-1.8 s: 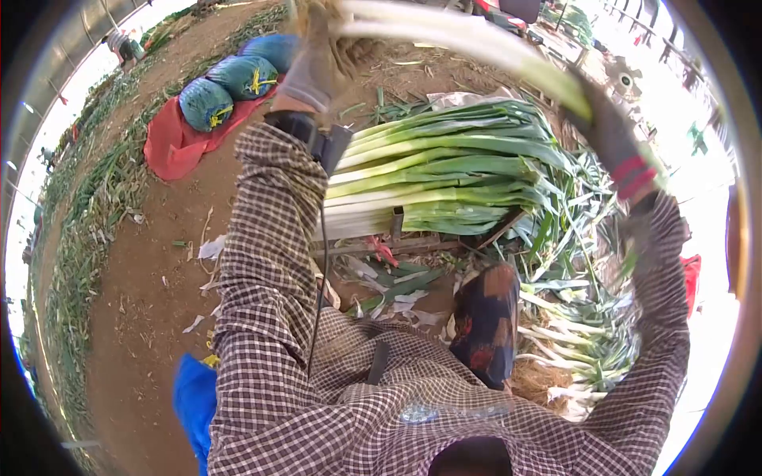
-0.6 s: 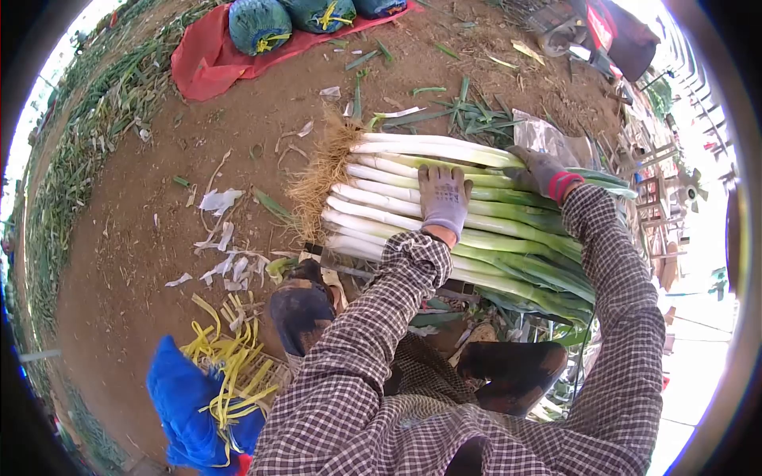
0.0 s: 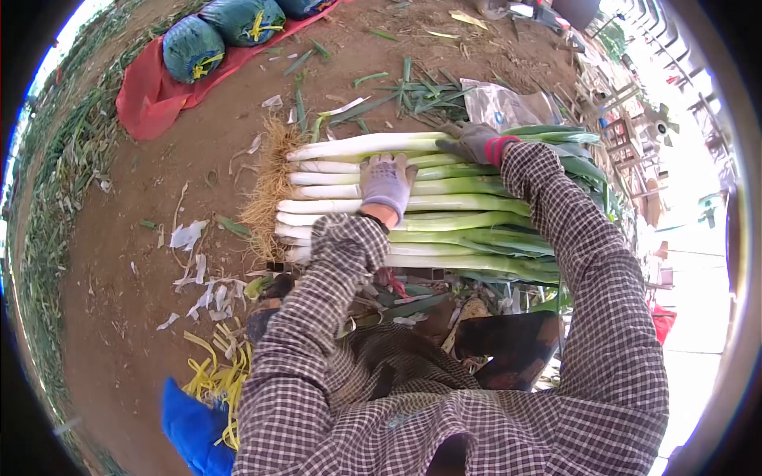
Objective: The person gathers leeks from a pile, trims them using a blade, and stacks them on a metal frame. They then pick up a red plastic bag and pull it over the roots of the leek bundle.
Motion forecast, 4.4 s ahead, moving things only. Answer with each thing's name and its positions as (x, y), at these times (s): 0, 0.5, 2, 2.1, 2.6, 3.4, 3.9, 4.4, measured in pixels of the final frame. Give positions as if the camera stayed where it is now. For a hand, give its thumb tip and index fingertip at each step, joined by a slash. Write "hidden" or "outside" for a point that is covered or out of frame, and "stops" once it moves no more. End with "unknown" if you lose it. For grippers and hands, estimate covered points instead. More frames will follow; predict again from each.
handful of long leeks: (417, 143) (413, 143) (470, 149) (464, 149) (465, 147) (442, 148) (415, 149) (415, 149)
left hand: (413, 167)/(401, 163) (362, 153)/(347, 142) (430, 155)/(417, 140) (430, 154)/(416, 140) (431, 153)/(414, 143) (433, 152)/(415, 137) (396, 157)/(393, 147) (362, 205)/(353, 178)
right hand: (437, 146)/(441, 129) (434, 149)/(440, 134) (546, 148)/(538, 149) (556, 155)/(550, 152) (557, 137)/(554, 127) (475, 153)/(478, 142) (430, 147)/(444, 133) (402, 185)/(418, 152)

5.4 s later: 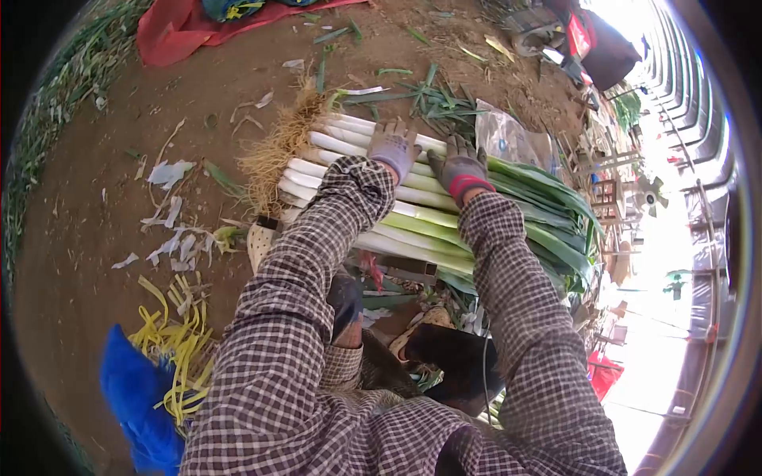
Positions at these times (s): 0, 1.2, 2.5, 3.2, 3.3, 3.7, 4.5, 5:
handful of long leeks: (429, 143) (426, 143) (410, 136) stops
flat metal stand with red string: hidden hidden hidden hidden hidden (342, 288) (327, 191) (302, 194)
left hand: (416, 147)/(411, 125) (414, 152)/(411, 128) (363, 167)/(354, 145) (364, 195)/(362, 169) (367, 199)/(365, 171) (345, 187)/(340, 158) (299, 179)/(308, 186) (279, 177)/(293, 184)
right hand: (432, 151)/(453, 134) (438, 149)/(464, 137) (409, 159)/(434, 137) (408, 159)/(431, 131) (410, 160)/(433, 133) (410, 158)/(431, 134) (425, 156)/(430, 135) (420, 157)/(426, 133)

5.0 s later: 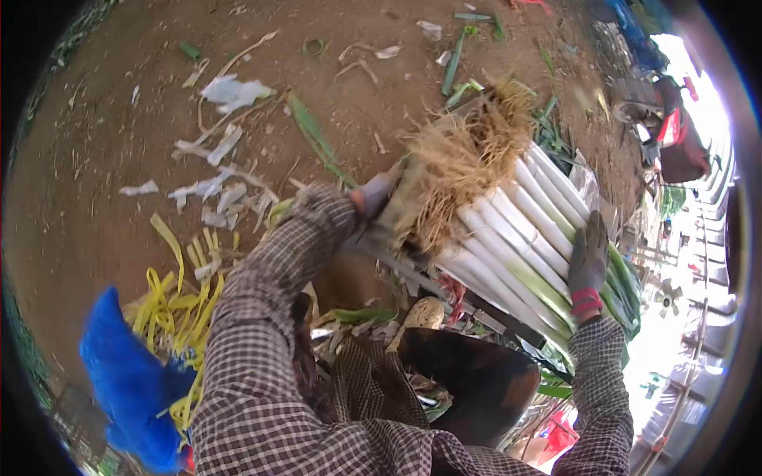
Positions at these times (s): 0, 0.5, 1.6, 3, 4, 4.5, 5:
flat metal stand with red string: (414, 190) (198, 106) (84, 376) stops
left hand: (401, 161)/(406, 173) (136, 116)/(163, 118) (167, 475)/(169, 469) (201, 467)/(193, 460) outside outside outside
right hand: (580, 232)/(595, 211) (581, 227)/(593, 210) (579, 181)/(592, 170) (615, 279)/(608, 251) (578, 283)/(566, 261) (566, 293)/(558, 276) (559, 305)/(551, 287)

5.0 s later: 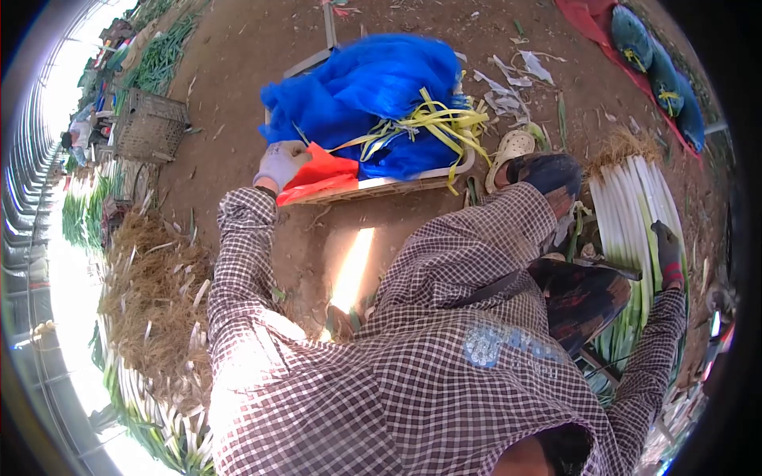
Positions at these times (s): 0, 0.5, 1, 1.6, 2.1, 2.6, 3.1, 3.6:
red plastic bag: (319, 173) (411, 27) (634, 141) (665, 215) (639, 188) (632, 211) (624, 213) (644, 204)
left hand: (306, 154)/(304, 152) outside (646, 100)/(649, 84) (658, 206)/(661, 183) (645, 181)/(639, 164) (641, 186)/(639, 190) (659, 197)/(651, 186) (629, 154)/(634, 146)
right hand: (659, 224)/(655, 225) (647, 166)/(648, 134) (682, 189)/(685, 173) (665, 242)/(677, 224) (674, 228)/(667, 233) (671, 228)/(662, 234) (660, 219)/(691, 204) (690, 205)/(695, 191)

